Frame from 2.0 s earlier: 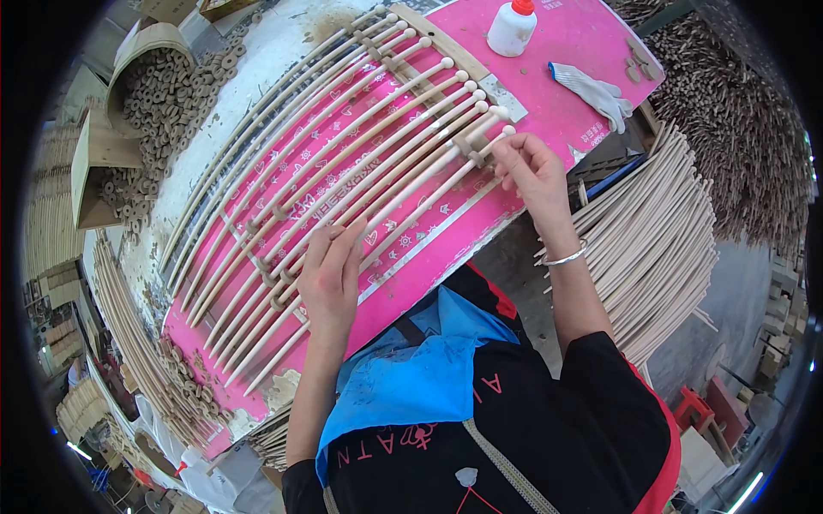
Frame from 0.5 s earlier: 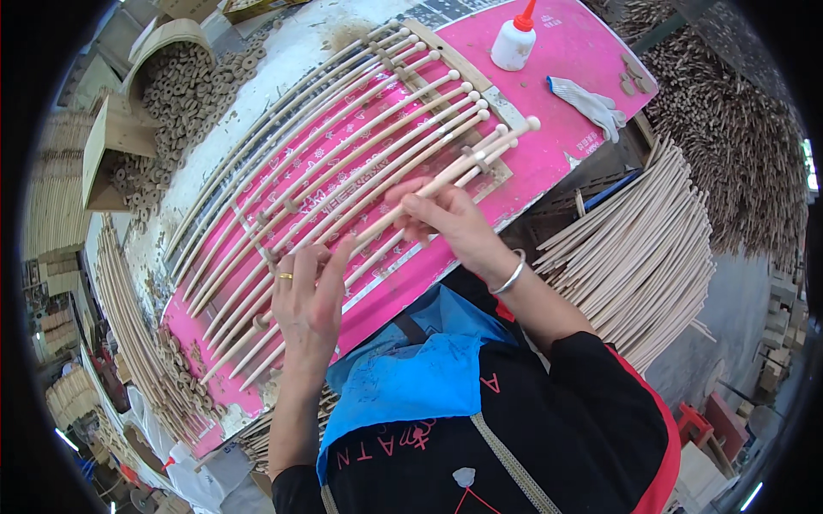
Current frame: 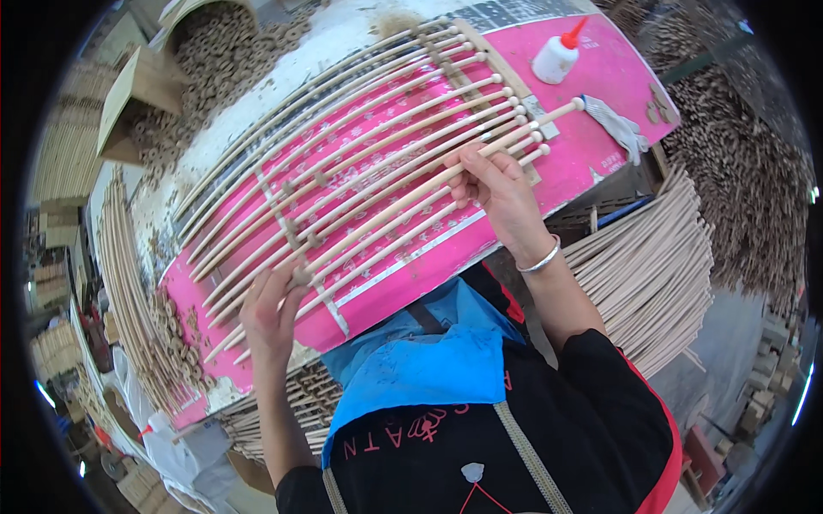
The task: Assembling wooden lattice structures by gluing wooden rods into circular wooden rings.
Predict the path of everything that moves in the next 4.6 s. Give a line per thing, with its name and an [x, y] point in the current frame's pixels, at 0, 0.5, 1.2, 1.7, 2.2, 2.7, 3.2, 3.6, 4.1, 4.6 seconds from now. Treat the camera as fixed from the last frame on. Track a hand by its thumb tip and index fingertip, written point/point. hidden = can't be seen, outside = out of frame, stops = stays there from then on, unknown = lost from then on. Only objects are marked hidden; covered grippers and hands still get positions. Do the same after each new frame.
ball-tipped wooden rod with ring: [392, 212] [378, 227] [371, 230] [367, 216] [352, 152] [344, 151] [348, 143] [340, 150] [326, 150] [326, 150]
ball-tipped wooden rod with ring: [341, 150] [341, 150] [341, 150] [341, 150] [341, 150] [341, 150] [341, 150] [341, 150] [353, 152] [364, 179]
left hand: [302, 289]/[296, 266] [363, 248]/[359, 231] [347, 255]/[344, 240] [347, 236]/[346, 219] [347, 148]/[358, 120] [346, 141]/[357, 118] [345, 143]/[361, 118] [345, 143]/[359, 118] [340, 159]/[347, 138] [326, 212]/[337, 177]
right hand: [464, 151]/[442, 165] [379, 229]/[364, 214] [454, 171]/[444, 154] [462, 154]/[460, 159] [497, 104]/[484, 114] [501, 111]/[485, 120] [476, 91]/[472, 81] [453, 89]/[449, 77] [492, 100]/[490, 90] [435, 132]/[417, 143]

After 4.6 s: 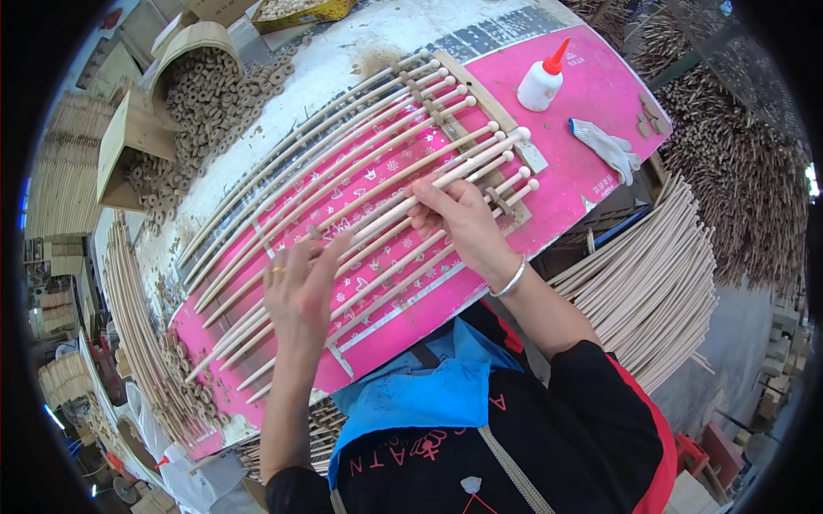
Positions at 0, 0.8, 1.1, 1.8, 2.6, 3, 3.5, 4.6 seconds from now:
ball-tipped wooden rod with ring: [360, 230] [353, 275] [352, 278] [351, 284] [347, 205] [350, 201] [355, 194] [334, 204]
left hand: [326, 264]/[334, 232] [349, 292]/[344, 269] [342, 302]/[341, 282] [338, 311]/[338, 291] [354, 217]/[359, 194] [364, 194]/[368, 173] [369, 195]/[372, 172] [351, 221]/[355, 195]
right hand: [425, 181]/[409, 191] [374, 259]/[359, 255] [391, 252]/[379, 234] [428, 232]/[419, 220] [482, 165]/[475, 168] [501, 165]/[490, 164] [457, 139]/[451, 124] [481, 152]/[478, 142]

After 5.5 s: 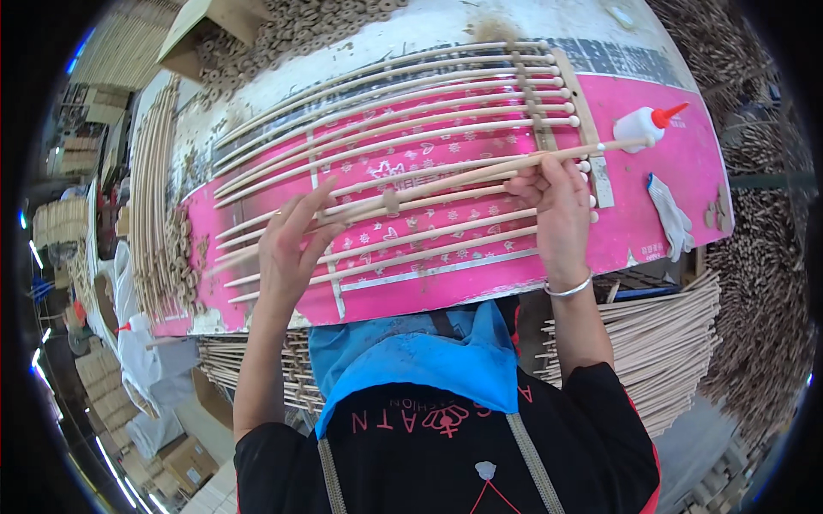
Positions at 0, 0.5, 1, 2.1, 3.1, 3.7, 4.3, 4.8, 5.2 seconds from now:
ball-tipped tan wooden rod with ring: [418, 193] [411, 193] [402, 203] [412, 195] [414, 166] [399, 162] stops
ball-tipped pale wooden rod with ring: [392, 185] [392, 185] [392, 185] [392, 185] [392, 185] [430, 192] [420, 188] [412, 199] [414, 204]
left hand: [345, 225]/[335, 178] [422, 209]/[426, 173] [398, 216]/[405, 174] [407, 198]/[418, 180] [432, 164]/[445, 143] [415, 198]/[439, 176] [325, 224]/[322, 192] [436, 211]/[434, 187] [422, 214]/[426, 195]
right hand: [546, 159]/[530, 157] [468, 181]/[452, 175] [500, 173]/[488, 152] [531, 161]/[523, 167] [588, 167]/[574, 166] [513, 182]/[494, 176] [583, 163]/[562, 157] [480, 185]/[461, 176] [470, 199]/[463, 173]

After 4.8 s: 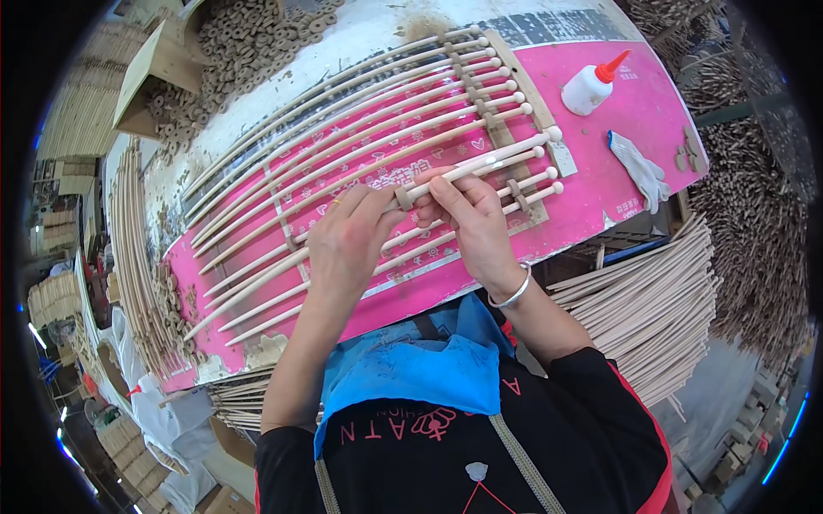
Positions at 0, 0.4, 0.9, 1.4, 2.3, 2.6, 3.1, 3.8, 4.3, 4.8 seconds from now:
ball-tipped pale wooden rod with ring: [379, 208] [386, 211] [383, 210] [387, 218] [391, 203] [394, 198] [400, 173] [396, 177] [384, 184] [380, 193]
ball-tipped wooden rod with ring: [374, 218] [374, 218] [374, 218] [374, 218] [374, 218] [374, 218] [374, 218] [374, 218] [388, 216] [395, 205]
left hand: [399, 216]/[392, 193] [386, 221]/[387, 203] [374, 221]/[376, 202] [372, 232]/[382, 228] [378, 209]/[377, 195] [383, 205]/[383, 191] [406, 178]/[405, 166] [403, 182]/[404, 162] [381, 203]/[389, 185] [348, 239]/[350, 202]
right hand: [437, 181]/[417, 176] [429, 197]/[419, 173] [465, 171]/[457, 155] [475, 186]/[460, 158] [484, 165]/[477, 150] [488, 160]/[483, 162] [531, 141]/[522, 155] [548, 152]/[536, 156] [539, 168]/[527, 170] [489, 169]/[462, 170]

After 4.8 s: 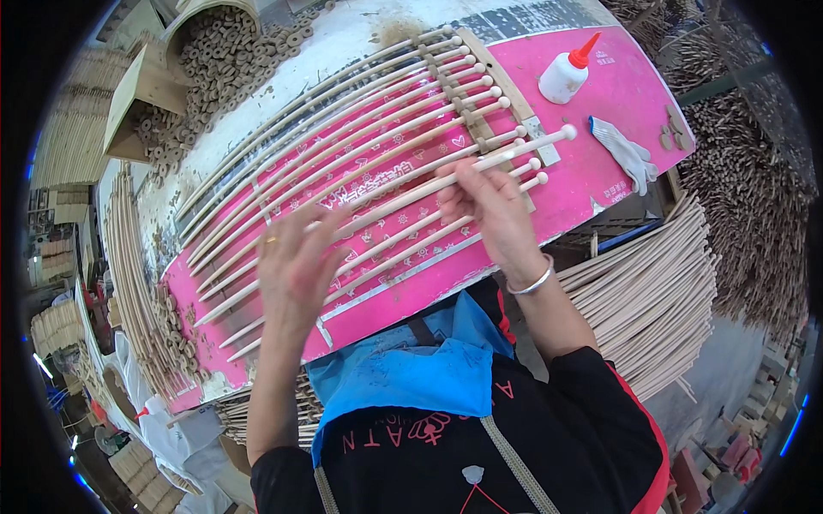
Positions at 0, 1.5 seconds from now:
ball-tipped wooden rod with ring: [385, 211] [371, 222]
left hand: [336, 246]/[336, 209] [357, 235]/[352, 185]
right hand: [470, 165]/[444, 169] [417, 189]/[405, 170]

